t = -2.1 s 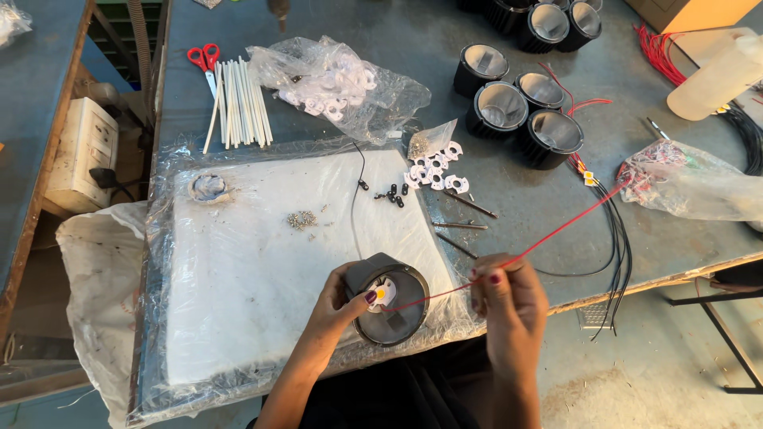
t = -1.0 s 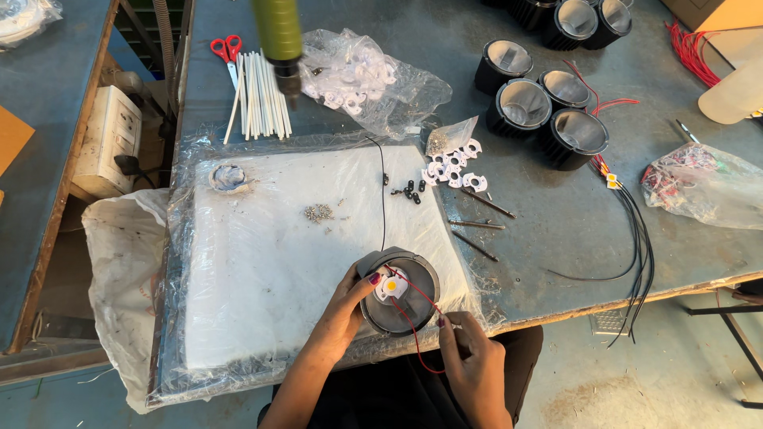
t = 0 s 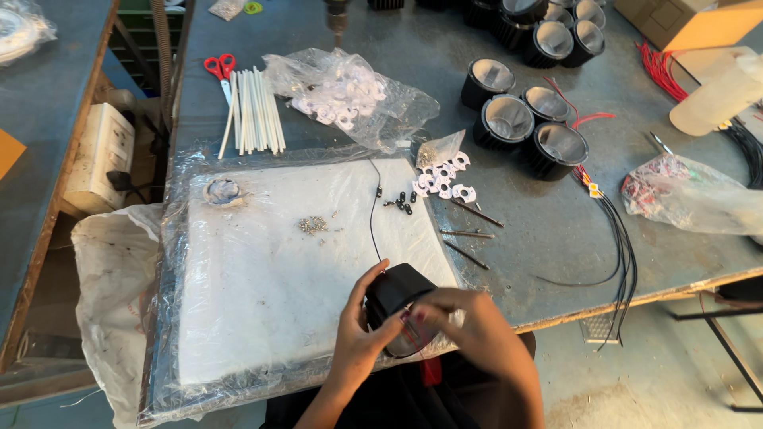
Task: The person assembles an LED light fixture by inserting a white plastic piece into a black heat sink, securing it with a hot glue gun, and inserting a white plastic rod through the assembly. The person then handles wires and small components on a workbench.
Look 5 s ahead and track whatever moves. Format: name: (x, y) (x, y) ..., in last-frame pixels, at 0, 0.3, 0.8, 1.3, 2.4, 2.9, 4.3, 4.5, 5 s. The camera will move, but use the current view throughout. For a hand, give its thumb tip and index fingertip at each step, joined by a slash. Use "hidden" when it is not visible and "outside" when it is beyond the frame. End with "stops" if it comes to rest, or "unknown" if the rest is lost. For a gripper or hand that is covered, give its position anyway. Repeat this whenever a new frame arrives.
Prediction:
black finned heat sink housing: (401, 305) (408, 316) (413, 316) (407, 316) (382, 307) (374, 313) (352, 278) stops
red and black lead wires: (429, 369) (412, 363) (409, 359) (403, 234) (450, 232) (454, 233) (455, 229) (441, 248) (452, 278)
left hand: (405, 320)/(387, 267) (406, 324)/(397, 271) (406, 330)/(401, 276) (399, 318)/(393, 269) (369, 315)/(374, 263) (364, 307)/(362, 268) (354, 316)/(361, 277) (286, 204)/(282, 187) (240, 129)/(233, 126)
right hand: (425, 313)/(421, 309) (412, 273)/(398, 259) (394, 264)/(388, 263) (421, 211)/(414, 213) (395, 236)/(388, 247) (396, 232)/(390, 244) (409, 254)/(414, 227) (425, 259)/(443, 236) (494, 262)/(487, 249)

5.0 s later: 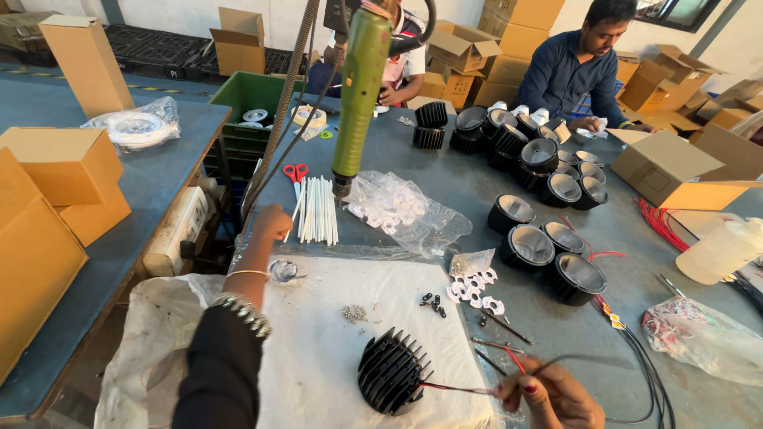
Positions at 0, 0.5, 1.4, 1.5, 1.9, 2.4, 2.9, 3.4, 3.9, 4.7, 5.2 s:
red and black lead wires: (483, 390) (468, 414) (401, 428) (401, 428) (399, 426) outside outside (446, 357) (470, 332) (480, 339) (454, 357)
long white sleeve tube: (293, 217) (286, 266) (331, 292) (331, 294) (323, 288) (324, 299) (326, 309) (553, 214) (591, 307) (595, 304) (586, 288)
left hand: (295, 221)/(289, 218) (287, 327)/(299, 321) (354, 338)/(369, 337) (355, 339)/(369, 339) (354, 347)/(363, 348) (364, 359)/(368, 358) (379, 369)/(384, 367) (438, 388)/(447, 378) (455, 357)/(472, 353) (468, 358)/(486, 348) (441, 382)/(441, 371)
right hand: (526, 378)/(518, 364) outside/(465, 416) outside outside outside (417, 400)/outside (417, 402)/(404, 418) (484, 322)/(463, 327) (502, 328)/(497, 316) (510, 333)/(506, 322) (490, 344)/(484, 334)

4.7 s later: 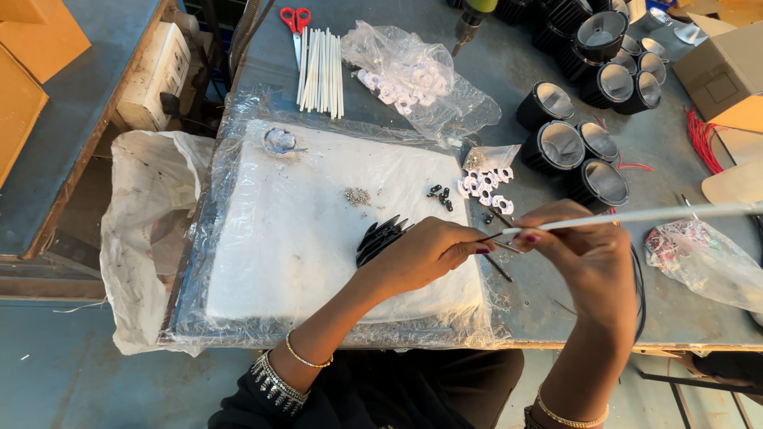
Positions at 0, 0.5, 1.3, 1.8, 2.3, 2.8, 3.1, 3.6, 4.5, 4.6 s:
black finned heat sink housing: (383, 242) (390, 250) (399, 257) (398, 257) (401, 257) (391, 258) (398, 258) (396, 256) (422, 289) (419, 290)
red and black lead wires: (489, 237) (456, 251) (430, 268) (631, 128) (640, 153) (634, 199) (632, 249) hidden hidden hidden
long white sleeve tube: (632, 217) (623, 199) (545, 213) (534, 206) (530, 220) (517, 241) (513, 258) (494, 212) (458, 225) (457, 225)
left hand: (471, 253)/(492, 246) (438, 271)/(440, 261) (419, 290)/(424, 276) (431, 273)/(432, 275) (427, 277)/(428, 273) (406, 278)/(387, 213) (412, 303)/(386, 219) (411, 300)/(384, 218) (414, 269)/(412, 236) (412, 268)/(411, 236)
right hand: (524, 235)/(521, 224) (497, 243)/(493, 233) (441, 266)/(441, 260) (441, 267)/(443, 261) (442, 271)/(441, 263) (428, 279)/(431, 261) (440, 275)/(441, 267) (430, 283)/(435, 244) (447, 275)/(443, 237) (439, 280)/(439, 240)

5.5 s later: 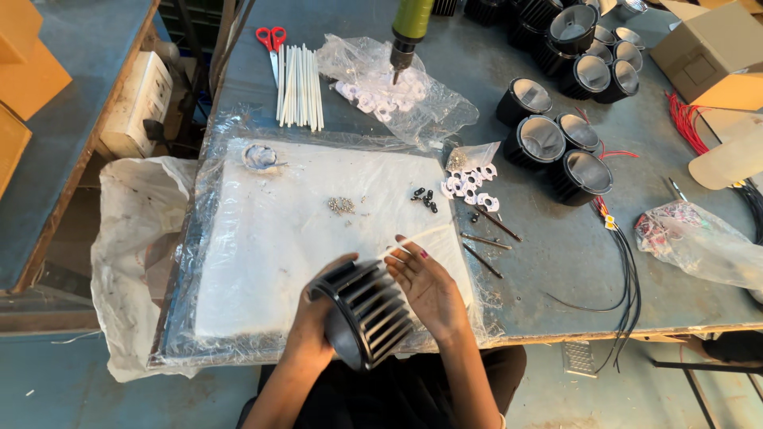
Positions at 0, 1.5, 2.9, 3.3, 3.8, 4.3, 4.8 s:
black finned heat sink housing: (361, 313) (361, 315) (416, 353) (422, 355) (417, 352) (418, 353) (420, 342)
red and black lead wires: hidden (519, 233) (548, 208) (558, 211) (563, 219) (562, 213) hidden
long white sleeve tube: (417, 236) (447, 253) (504, 257) (512, 260) (514, 260) (516, 255) (469, 279)
left hand: (348, 292)/(357, 259) (354, 292)/(360, 271) (400, 360)/(412, 297) (413, 340)/(415, 298) (412, 327)/(412, 298) (415, 336)/(416, 298) (414, 319)/(413, 287)
right hand: (425, 255)/(399, 242) (518, 243)/(513, 237) (552, 212)/(547, 217) (560, 219)/(556, 221) (573, 217)/(571, 217) (571, 212)/(572, 214) (521, 237)/(502, 237)

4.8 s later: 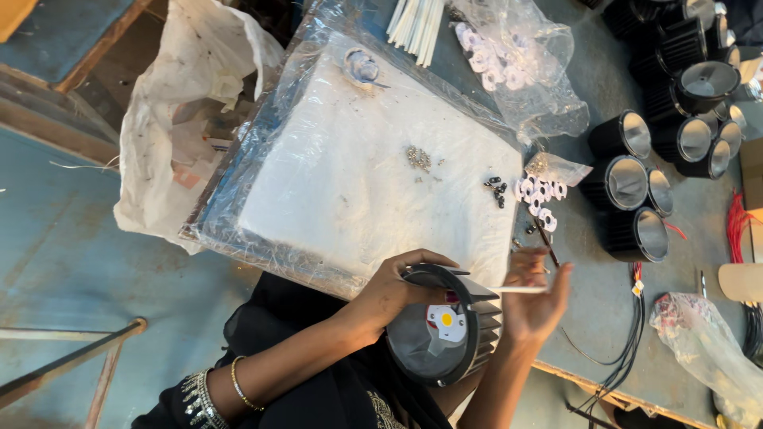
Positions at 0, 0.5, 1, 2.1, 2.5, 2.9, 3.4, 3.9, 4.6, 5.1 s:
black finned heat sink housing: (444, 324) (452, 311) (456, 311) (388, 297) (386, 287) (438, 261) (436, 239) (412, 245) stops
long white sleeve tube: (520, 290) (515, 282) (527, 282) (539, 327) (441, 334) (511, 339) (458, 308) (393, 290) stops
small black cable clip: hidden hidden hidden hidden hidden hidden hidden hidden (478, 181) (436, 218)
left hand: (448, 301)/(455, 270) (460, 289)/(463, 264) (463, 291)/(466, 271) (407, 259)/(436, 265) (381, 255)/(425, 254) (430, 255)/(429, 239) (407, 260)/(407, 181) (405, 294)/(431, 236) (404, 291)/(427, 240) (403, 294)/(427, 243)
right hand: (571, 268)/(551, 260) (499, 285)/(493, 277) (498, 284)/(495, 273) (462, 289)/(459, 280) (424, 327)/(444, 279) (456, 311)/(461, 273) (413, 277)/(471, 238) (424, 304)/(421, 258) (478, 187)/(484, 181) (448, 232)/(447, 217)

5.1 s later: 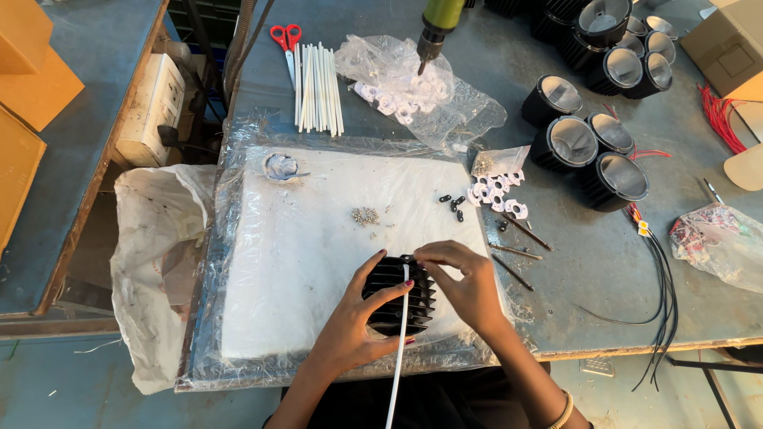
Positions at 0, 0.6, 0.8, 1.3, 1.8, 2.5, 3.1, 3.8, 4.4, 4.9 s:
long white sleeve tube: (401, 346) (401, 349) (401, 349) (401, 332) (398, 337) (411, 348) stops
small black cable clip: (408, 259) (405, 259) (405, 260) (410, 261) (415, 261) (419, 264) (420, 267) (422, 269) (421, 268) hidden
green electric screwdriver: (439, 24) (439, 24) (439, 24) (439, 24) outside (514, 172) (508, 169) (504, 171) (499, 169) (483, 166)
left hand: (410, 343)/(410, 285) (410, 343)/(411, 286) (406, 341)/(409, 288) (401, 268)/(407, 260) (402, 269)/(409, 261) (411, 274)/(418, 267) (414, 276)/(418, 267) (416, 278)/(420, 268) (417, 277)/(420, 267) (413, 271)/(418, 264)
right hand: (425, 267)/(417, 253) (424, 273)/(412, 263) (423, 274)/(413, 267) (423, 282)/(411, 274) outside (566, 207)/(498, 177) (544, 209)/(493, 186) (549, 209)/(501, 184) (458, 193)/(477, 183) (447, 190)/(462, 176)

